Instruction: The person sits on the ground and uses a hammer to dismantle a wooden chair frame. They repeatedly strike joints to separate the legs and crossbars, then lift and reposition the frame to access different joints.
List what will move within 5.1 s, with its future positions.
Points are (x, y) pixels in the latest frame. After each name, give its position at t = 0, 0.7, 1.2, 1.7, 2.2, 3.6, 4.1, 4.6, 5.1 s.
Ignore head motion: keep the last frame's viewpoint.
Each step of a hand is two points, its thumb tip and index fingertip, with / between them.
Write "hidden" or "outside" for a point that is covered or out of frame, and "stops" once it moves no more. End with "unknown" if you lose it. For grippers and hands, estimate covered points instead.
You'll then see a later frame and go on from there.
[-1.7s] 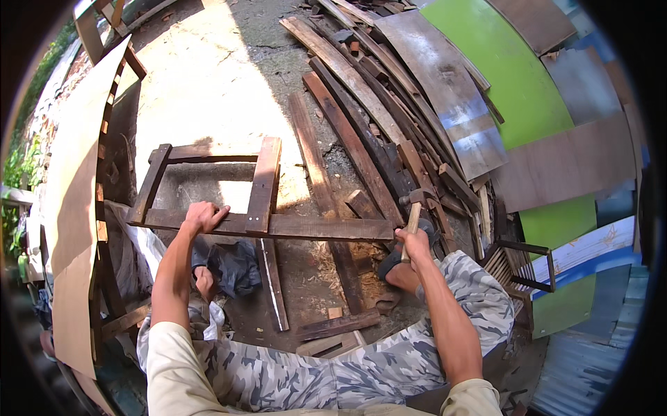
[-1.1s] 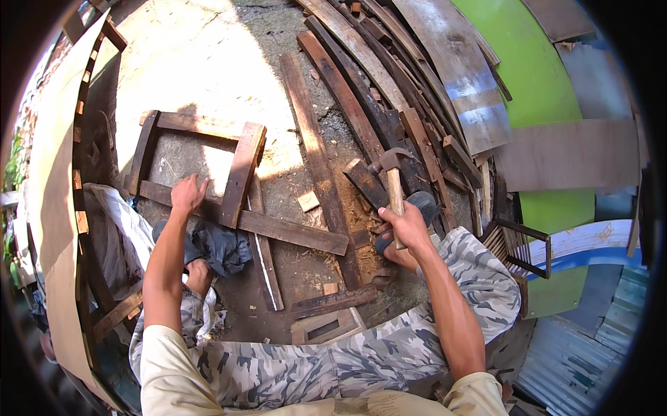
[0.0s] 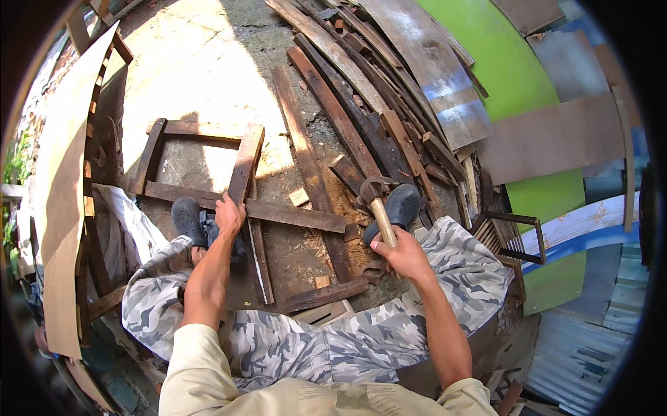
claw hammer with wooden handle: (379, 213) (372, 234) (348, 236) (342, 234) (334, 242) (336, 237) (318, 261) (340, 252) (351, 243)
left hand: (246, 208)/(226, 194) (263, 216)/(237, 189) (291, 223)/(265, 189) (294, 228)/(269, 195) unknown
right hand: (374, 245)/(385, 246) (366, 267)/(379, 258) (347, 254)/(357, 241) (340, 253)/(351, 237) (335, 259)/(343, 242) (336, 262)/(344, 256) (331, 286)/(338, 276) (335, 274)/(340, 272) (338, 267)/(341, 266)

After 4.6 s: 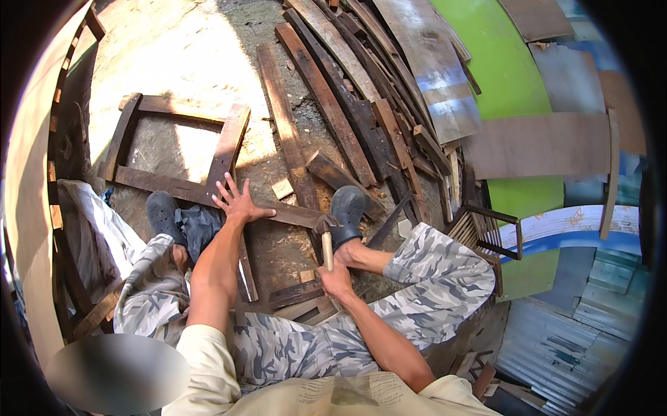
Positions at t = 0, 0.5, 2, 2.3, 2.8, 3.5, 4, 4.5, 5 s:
wooden chair frame: (217, 183) hidden (219, 177) (224, 171) (223, 173) stops
claw hammer with wooden handle: (327, 245) (339, 237) (364, 239) (375, 232) (372, 228) (366, 235) (337, 241) (329, 239) (343, 239)
right hand: (322, 268)/(327, 265) (327, 262)/(329, 261) (348, 259)/(349, 260) (356, 248)/(357, 248) (347, 243)/(350, 244) (340, 246)/(343, 248) (327, 254)/(331, 253) (314, 260)/(317, 258) (323, 257)/(326, 256)

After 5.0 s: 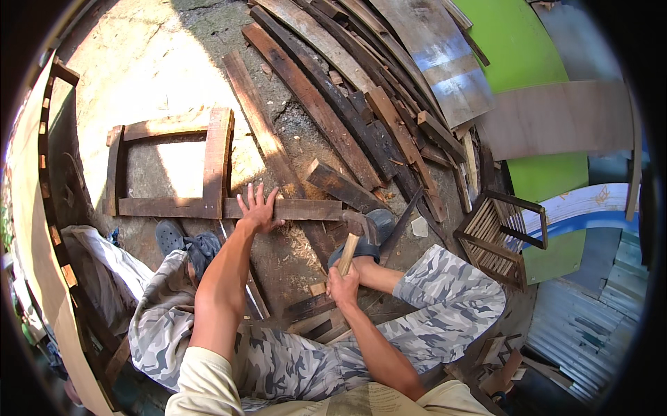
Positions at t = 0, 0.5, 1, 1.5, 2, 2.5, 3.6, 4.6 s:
claw hammer with wooden handle: (349, 248) (353, 251) (337, 253) (339, 258) (359, 250) (346, 251) (336, 253) (387, 274)
right hand: (330, 269)/(333, 267) (327, 269)/(330, 266) (321, 272)/(324, 272) (321, 277)/(323, 277) (335, 264)/(337, 263) (320, 264)/(322, 264) (326, 260)/(330, 263) (372, 301)/(374, 300)

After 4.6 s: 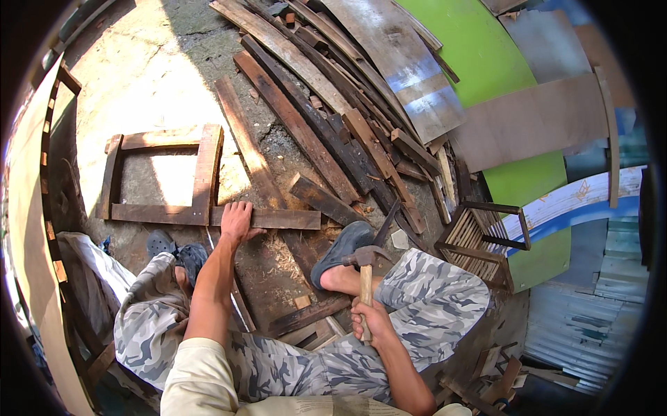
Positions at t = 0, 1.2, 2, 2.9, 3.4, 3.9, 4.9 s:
wooden chair frame: (202, 205) (168, 224) (161, 160) (153, 144) (160, 163) (193, 195) (176, 210)
claw hammer with wooden handle: (366, 281) (419, 230) (430, 138) (451, 136) (429, 135) (408, 179) (393, 191)
left hand: (264, 234)/(248, 207) (266, 218)/(232, 205) (226, 146)/(198, 89) (147, 83)/(147, 80) (154, 131)/(131, 113) (242, 199)/(202, 172) (257, 233)/(224, 194)
right hand: (353, 307)/(355, 307) (380, 249)/(382, 236) (396, 135)/(391, 160) (416, 157)/(374, 181) (400, 135)/(370, 161) (394, 174)/(378, 192) (372, 221)/(379, 226)

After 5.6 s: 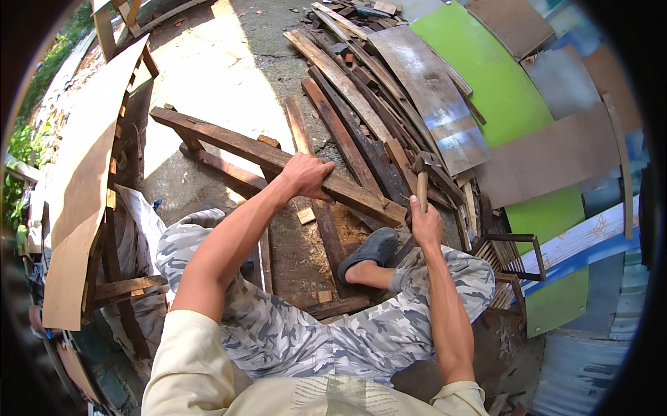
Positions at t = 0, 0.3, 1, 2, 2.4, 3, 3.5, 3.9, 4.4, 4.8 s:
wooden chair frame: (266, 161) (267, 159) (267, 162) (258, 173) (250, 177) (239, 174) stops
claw hammer with wooden handle: (422, 187) (448, 209) (406, 228) (403, 226) (384, 240) (383, 227) (381, 250) (379, 253) (384, 250) (380, 243)
left hand: (333, 205)/(319, 174) (333, 202)/(319, 174) (329, 204)/(316, 177) (307, 220)/(284, 189) (291, 228)/(275, 196) (300, 225)/(286, 197) (306, 227)/(290, 200) (304, 223)/(288, 198) (302, 221)/(286, 198) (302, 216)/(287, 193)
right hand: (412, 195)/(414, 215) (428, 231)/(427, 236) (402, 246)/(401, 263) (376, 240)/(381, 239) (357, 253)/(361, 253) (363, 244)/(372, 248) (370, 279)/(380, 277) (370, 274)/(379, 273) (373, 276)/(380, 274) (369, 267)/(378, 268)

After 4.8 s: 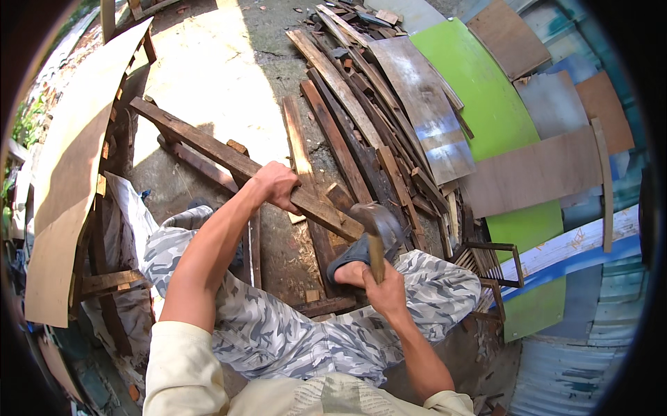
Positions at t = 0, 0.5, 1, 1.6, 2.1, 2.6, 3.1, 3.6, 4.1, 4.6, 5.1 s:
wooden chair frame: (240, 166) (237, 164) (235, 169) (228, 169) (227, 172) (223, 175) (225, 172) (228, 169) (229, 168) (227, 164) (223, 167)
claw hammer with wooden handle: (375, 244) (369, 240) (392, 231) (415, 216) (385, 220) (368, 198) (425, 192) (410, 211) (429, 221) (380, 231) (369, 240)
left hand: (297, 216)/(282, 192) (299, 217)/(280, 194) (298, 214)/(277, 192) (292, 211)/(272, 189) (296, 214)/(278, 187) (271, 179)/(270, 192) (265, 182)/(283, 183) (271, 180)/(287, 181) (273, 183)/(291, 186) stops
right hand: (365, 267)/(372, 268) (364, 266)/(367, 263) (382, 255)/(387, 263) (385, 245)/(390, 252) (370, 237)/(375, 242) (349, 215)/(353, 221) (389, 217)/(391, 231) (379, 244)/(386, 256) (383, 246)/(391, 257) (369, 259)/(377, 264) (367, 276)/(374, 281)

